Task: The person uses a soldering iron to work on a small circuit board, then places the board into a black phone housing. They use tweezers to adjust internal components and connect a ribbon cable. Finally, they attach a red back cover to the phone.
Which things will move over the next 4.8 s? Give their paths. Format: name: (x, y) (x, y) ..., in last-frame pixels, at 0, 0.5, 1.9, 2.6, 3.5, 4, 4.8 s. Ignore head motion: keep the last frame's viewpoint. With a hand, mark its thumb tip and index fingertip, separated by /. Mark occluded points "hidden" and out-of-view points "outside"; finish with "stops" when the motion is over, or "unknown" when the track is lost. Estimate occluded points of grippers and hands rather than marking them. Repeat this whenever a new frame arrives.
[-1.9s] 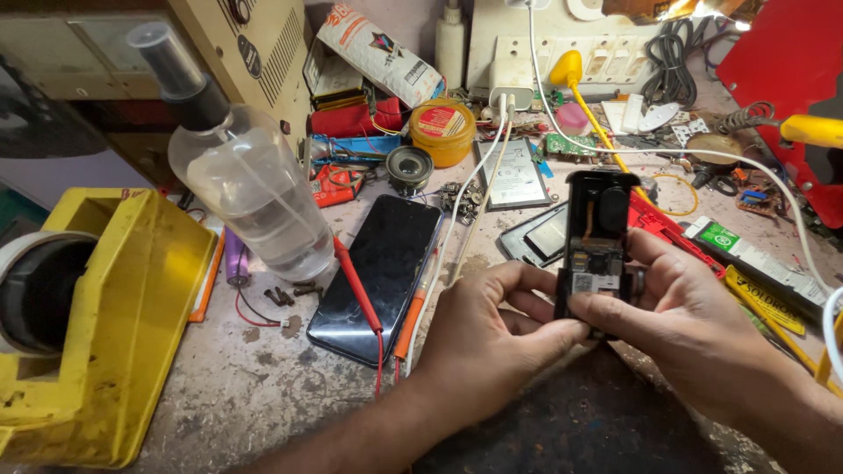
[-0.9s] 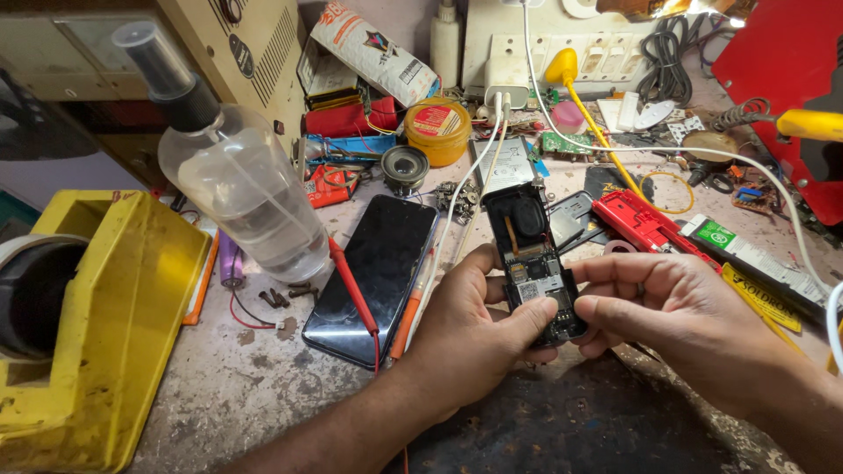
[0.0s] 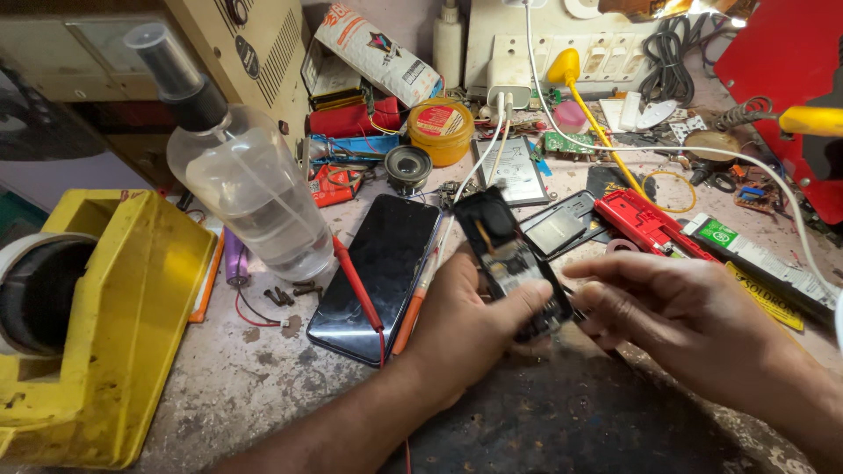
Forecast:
black phone housing with circuit board: (512, 265) (501, 256) (494, 255) (495, 250) (496, 252) (519, 267) (519, 274)
metal tweezers: hidden hidden (661, 369) (609, 358) (697, 272) (669, 300) (656, 306)
left hand: (542, 289)/(534, 264) (530, 282)/(538, 246) (533, 284)/(540, 278) (531, 286)/(540, 278) (534, 283)/(545, 259) (547, 291)/(544, 251) (537, 292)/(545, 261)
right hand: (574, 303)/(556, 277) (617, 280)/(616, 257) (568, 325)/(599, 311) (573, 366)/(572, 324) (639, 262)/(635, 246) (602, 310)/(614, 293) (601, 318)/(608, 298)

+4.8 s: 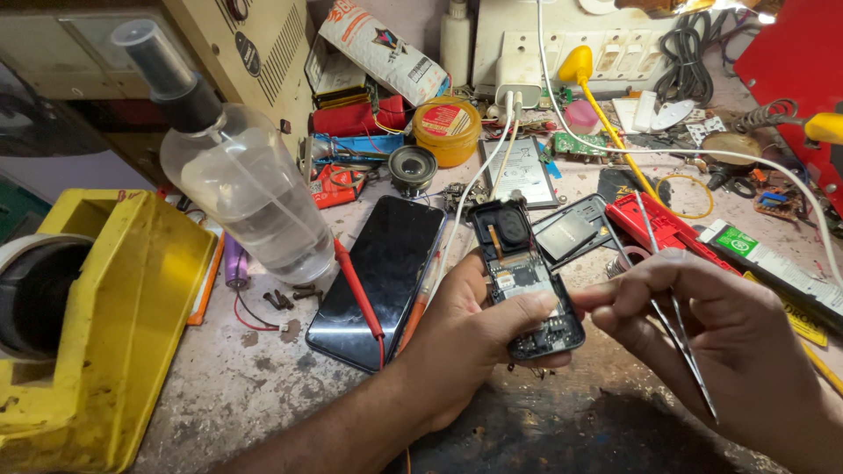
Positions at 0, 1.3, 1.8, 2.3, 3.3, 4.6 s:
black phone housing with circuit board: (526, 280) (562, 318) (578, 338) (583, 340) (569, 356) (563, 359)
metal tweezers: (668, 316) (594, 395) hidden hidden hidden hidden
left hand: (543, 300)/(553, 267) (581, 370)/(574, 311) (595, 397)/(616, 304) (596, 399)/(605, 317) (591, 339)/(611, 345) (578, 353)/(577, 343)
right hand: (610, 327)/(617, 306) (653, 263)/(639, 226) (650, 278)/(632, 255) (644, 273)/(620, 248) (618, 316)/(591, 260) (603, 336)/(574, 258)

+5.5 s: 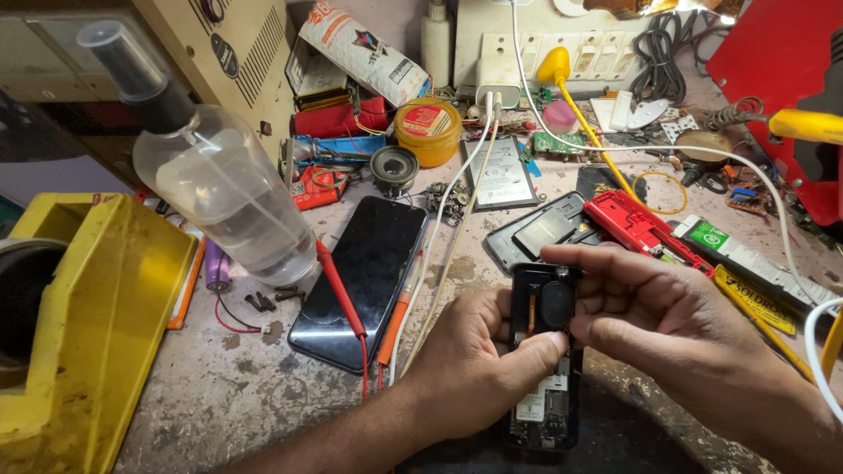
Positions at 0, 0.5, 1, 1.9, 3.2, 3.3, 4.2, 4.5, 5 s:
left hand: (558, 347)/(557, 342) (558, 346)/(557, 344) (558, 343)/(563, 337) (556, 345)/(552, 344) (558, 347)/(558, 347) (559, 347)/(557, 349) (564, 344)/(565, 346) (563, 347)/(563, 347) (565, 340)/(576, 336)

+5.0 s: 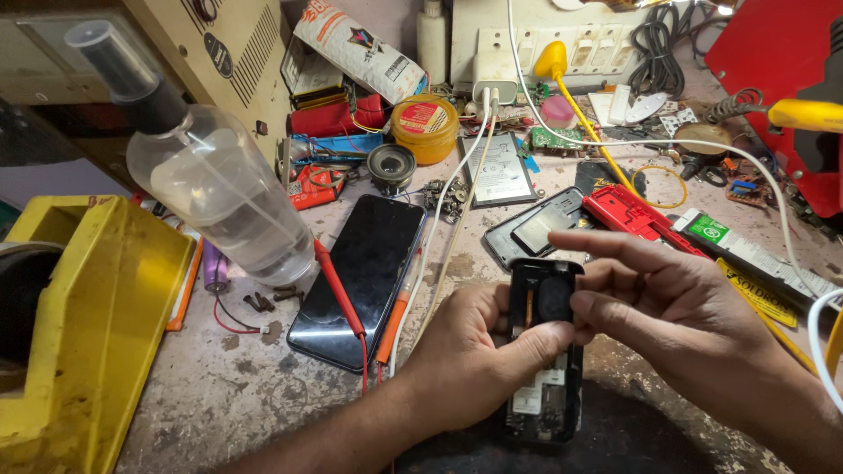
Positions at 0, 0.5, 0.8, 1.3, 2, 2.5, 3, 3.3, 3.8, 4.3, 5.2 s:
black phone housing with circuit board: (544, 349) (546, 347) (545, 348) (543, 348) (543, 348) (543, 348) (543, 345) (544, 341) (550, 337) (552, 345) (544, 322)
left hand: (565, 336)/(576, 332) (557, 334)/(564, 325) (554, 338)/(560, 328) (554, 338)/(556, 334) (552, 341)/(558, 333) (552, 342)/(552, 339) (552, 338)/(553, 334) (555, 328)/(561, 323) (561, 331)/(570, 324) (542, 299)/(547, 292) (527, 297)/(523, 273)
right hand: (583, 308)/(555, 249) (586, 324)/(554, 249) (583, 322)/(556, 247) (583, 328)/(544, 249) (577, 338)/(549, 254) (580, 333)/(548, 251) (582, 333)/(553, 252) (584, 324)/(550, 241) (588, 325)/(554, 242) (578, 316)/(554, 242) (566, 317)/(548, 294)

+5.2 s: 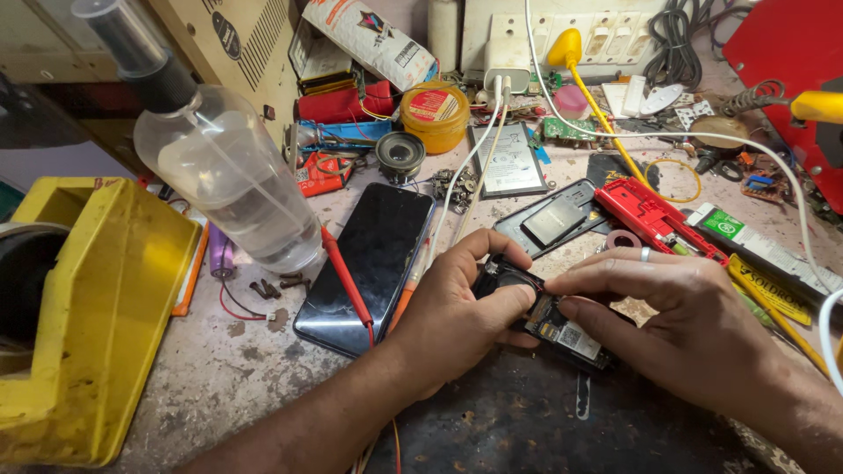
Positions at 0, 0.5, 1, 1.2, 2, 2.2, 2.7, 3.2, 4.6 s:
black phone housing with circuit board: (551, 316) (552, 325) (549, 325) (547, 327) (546, 330) (545, 331) (544, 335) (552, 315) (496, 282)
red phone back cover: (659, 224) (659, 224) (659, 224) (659, 224) (659, 224) (659, 224) (659, 224) (659, 224) (578, 291)
left hand: (534, 290)/(530, 266) (536, 297)/(536, 285) (533, 294)/(533, 281) (537, 292)/(533, 282) (539, 297)/(533, 284) (541, 298)/(532, 284) (540, 304)/(529, 290) (529, 289)/(527, 275) (472, 212)/(534, 253)
right hand: (573, 311)/(556, 288) (573, 324)/(553, 294) (571, 328)/(550, 296) (569, 330)/(546, 299) (570, 335)/(546, 302) (570, 350)/(539, 307) (597, 355)/(539, 308) (606, 285)/(601, 246) (584, 340)/(587, 249)

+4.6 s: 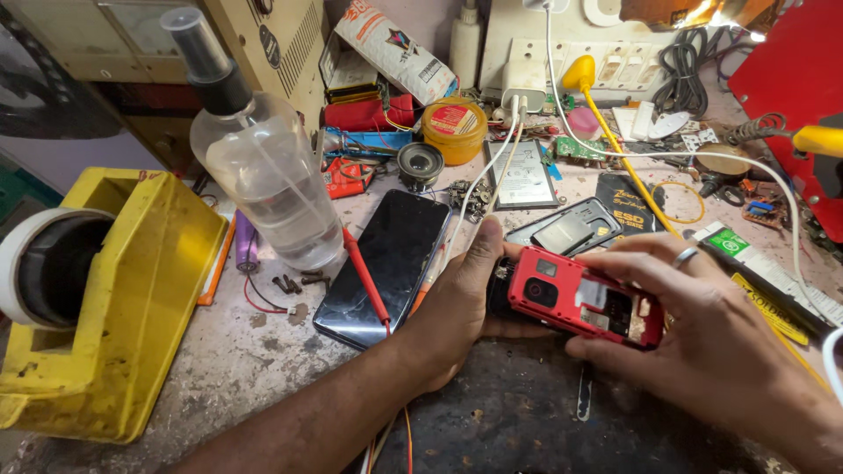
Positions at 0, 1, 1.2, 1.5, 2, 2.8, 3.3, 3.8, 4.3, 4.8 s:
black phone housing with circuit board: (503, 290) (583, 299) (582, 290) (562, 273) (563, 274) (558, 254) (605, 258) (587, 276) (577, 292) (557, 277)
red phone back cover: (586, 299) (581, 299) (580, 290) (562, 272) (566, 281) (564, 255) (613, 274) (597, 284) (587, 299) (567, 288)
left hand: (484, 221)/(541, 264) (557, 291)/(563, 255) (550, 280)/(560, 253) (530, 261)/(538, 238) (549, 300)/(548, 274) (547, 261)/(539, 227) (568, 294)/(565, 254) (564, 300)/(558, 257) (567, 319)/(559, 277) (557, 293)/(554, 263)
right hand: (586, 350)/(592, 263) (573, 355)/(578, 258) (578, 349)/(589, 232) (633, 258)/(590, 246) (607, 296)/(589, 263) (611, 279)/(591, 256) (595, 303)/(589, 265) (599, 312)/(606, 256) (592, 313)/(594, 270) (598, 295)/(600, 257)

